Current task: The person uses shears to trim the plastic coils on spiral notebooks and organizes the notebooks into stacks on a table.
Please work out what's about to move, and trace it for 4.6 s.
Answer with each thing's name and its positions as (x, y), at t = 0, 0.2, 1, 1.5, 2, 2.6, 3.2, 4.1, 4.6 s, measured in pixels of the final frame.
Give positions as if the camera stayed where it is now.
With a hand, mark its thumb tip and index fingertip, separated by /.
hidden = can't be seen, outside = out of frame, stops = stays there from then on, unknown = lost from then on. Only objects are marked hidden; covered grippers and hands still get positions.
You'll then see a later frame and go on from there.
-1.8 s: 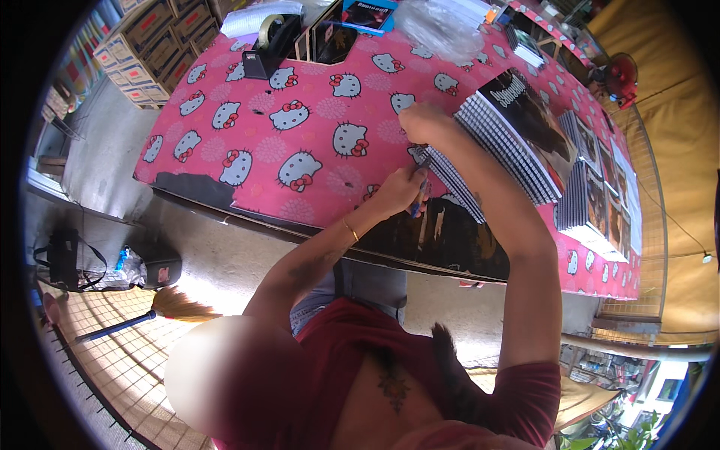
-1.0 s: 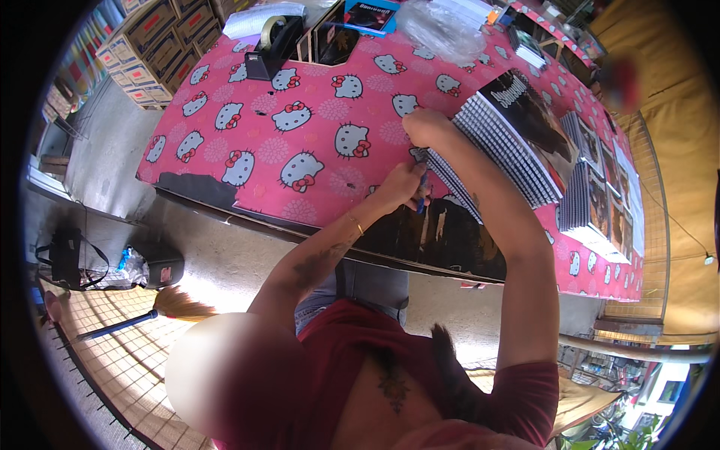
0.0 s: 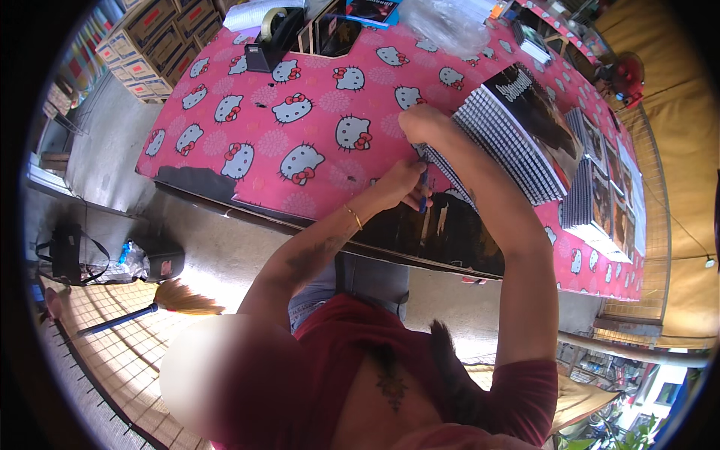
blue-handled shears: (423, 182) (425, 181) (425, 175) (372, 126) (344, 100) (421, 117) (457, 121) (448, 139) (444, 141)
bunch of black coil trimmings: hidden hidden hidden (379, 40) outside hidden hidden hidden hidden
left hand: (423, 163)/(426, 175) (425, 157)/(428, 170) (423, 155)/(428, 168) (365, 108)/(375, 118) (338, 91)/(346, 100) (408, 99)/(420, 105) (449, 119)/(448, 116) (437, 120)/(445, 131) (434, 123)/(445, 138)
right hand: (416, 133)/(412, 130) (416, 136)/(413, 134) (418, 140)/(414, 134) (358, 46)/(360, 40) outside (499, 82)/(476, 35) (480, 116)/(473, 96) stops

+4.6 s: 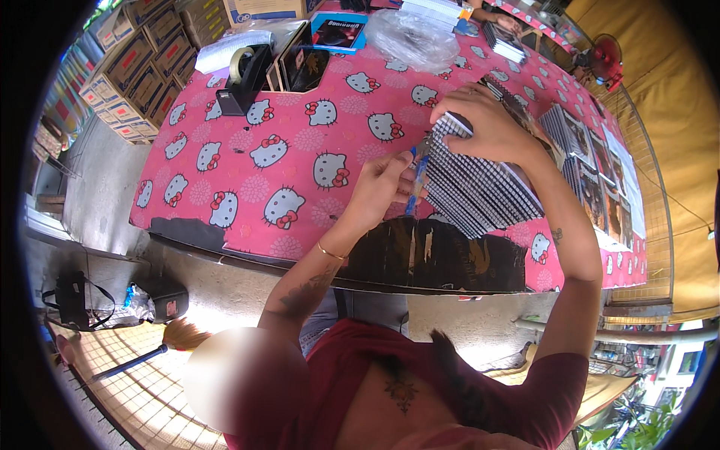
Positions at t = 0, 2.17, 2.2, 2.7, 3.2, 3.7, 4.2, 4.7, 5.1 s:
blue-handled shears: (419, 171) (411, 180) (411, 179) (414, 180) (411, 184) (412, 181) (410, 186) (407, 187) (404, 188)
left hand: (406, 154)/(420, 167) (401, 166)/(411, 174) (401, 165)/(411, 175) (401, 165)/(414, 175) (398, 168)/(411, 179) (400, 166)/(412, 178) (398, 171)/(410, 183) (396, 174)/(408, 184) (398, 177)/(405, 185)

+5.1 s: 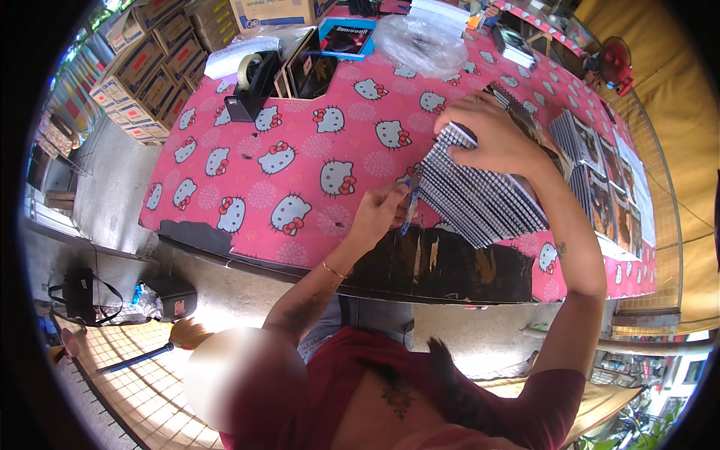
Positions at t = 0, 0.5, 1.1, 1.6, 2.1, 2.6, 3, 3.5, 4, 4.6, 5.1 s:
blue-handled shears: (411, 196) (411, 198) (410, 199) (410, 202) (404, 200) (405, 203) stops
left hand: (404, 185)/(411, 193) (400, 187)/(408, 195) (397, 187)/(408, 197) (401, 190)/(410, 198) (398, 191)/(401, 197) (398, 191)/(403, 200) (394, 191)/(402, 201) (394, 194)/(401, 206) stops

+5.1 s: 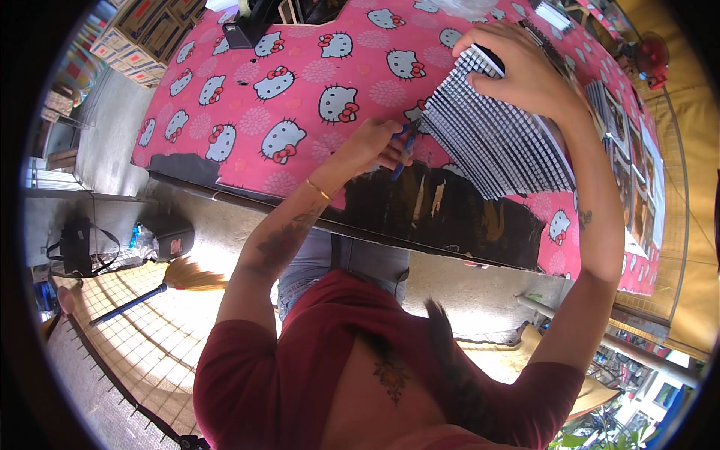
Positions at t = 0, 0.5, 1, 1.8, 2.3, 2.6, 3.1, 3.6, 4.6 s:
blue-handled shears: (407, 141) (403, 143) (402, 141) (339, 110) (302, 94) (291, 93) stops
notebook stack with black cat cover: (513, 103) (511, 102) (514, 102) (513, 100) (530, 110) stops
left hand: (399, 124)/(405, 142) (401, 125)/(400, 140) (397, 123)/(398, 136) (408, 136)/(397, 130) (314, 102)/(304, 78) (307, 106)/(299, 88) (315, 114)/(304, 94) (314, 123)/(303, 97) (374, 176)/(377, 147)

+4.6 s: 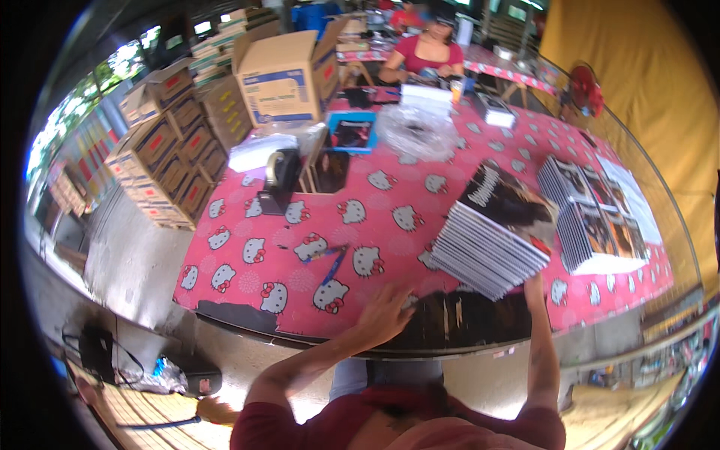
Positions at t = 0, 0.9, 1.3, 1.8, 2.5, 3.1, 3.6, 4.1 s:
green plastic stool: hidden hidden hidden (425, 391) (407, 411) (479, 359) (493, 362) (493, 362)
left hand: (405, 311)/(403, 288) (328, 334)/(331, 308) (327, 335)/(328, 310) (329, 328)/(330, 305) (325, 318)/(332, 298) (325, 318)/(332, 297) (462, 258)/(465, 264) (452, 240)/(462, 259)
right hand: (516, 269)/(514, 262) (487, 332)/(504, 323) (482, 335)/(496, 326) (493, 319)/(508, 311) (386, 443)/(385, 449) (495, 377)/(495, 379) (565, 201)/(542, 209) (536, 196)/(508, 204)

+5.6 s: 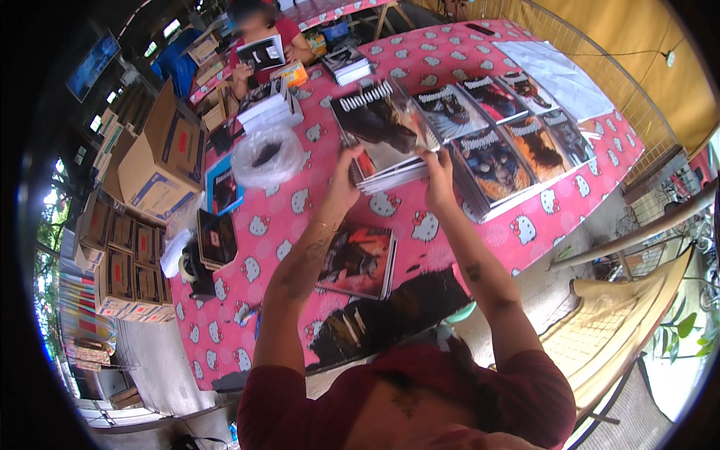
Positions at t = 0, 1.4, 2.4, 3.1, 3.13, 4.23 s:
notebook stack with red cover: (358, 262) (358, 262) (423, 205) (434, 194) stops
left hand: (351, 150)/(353, 156) (297, 270)/(284, 268) (396, 210)/(399, 206) (397, 216)/(383, 207) (387, 230)/(374, 219) outside
right hand: (416, 154)/(421, 147) (377, 214)/(373, 215) (487, 221)/(475, 220) (462, 242)/(463, 234) (453, 248)/(454, 239) (199, 359)/(192, 351)

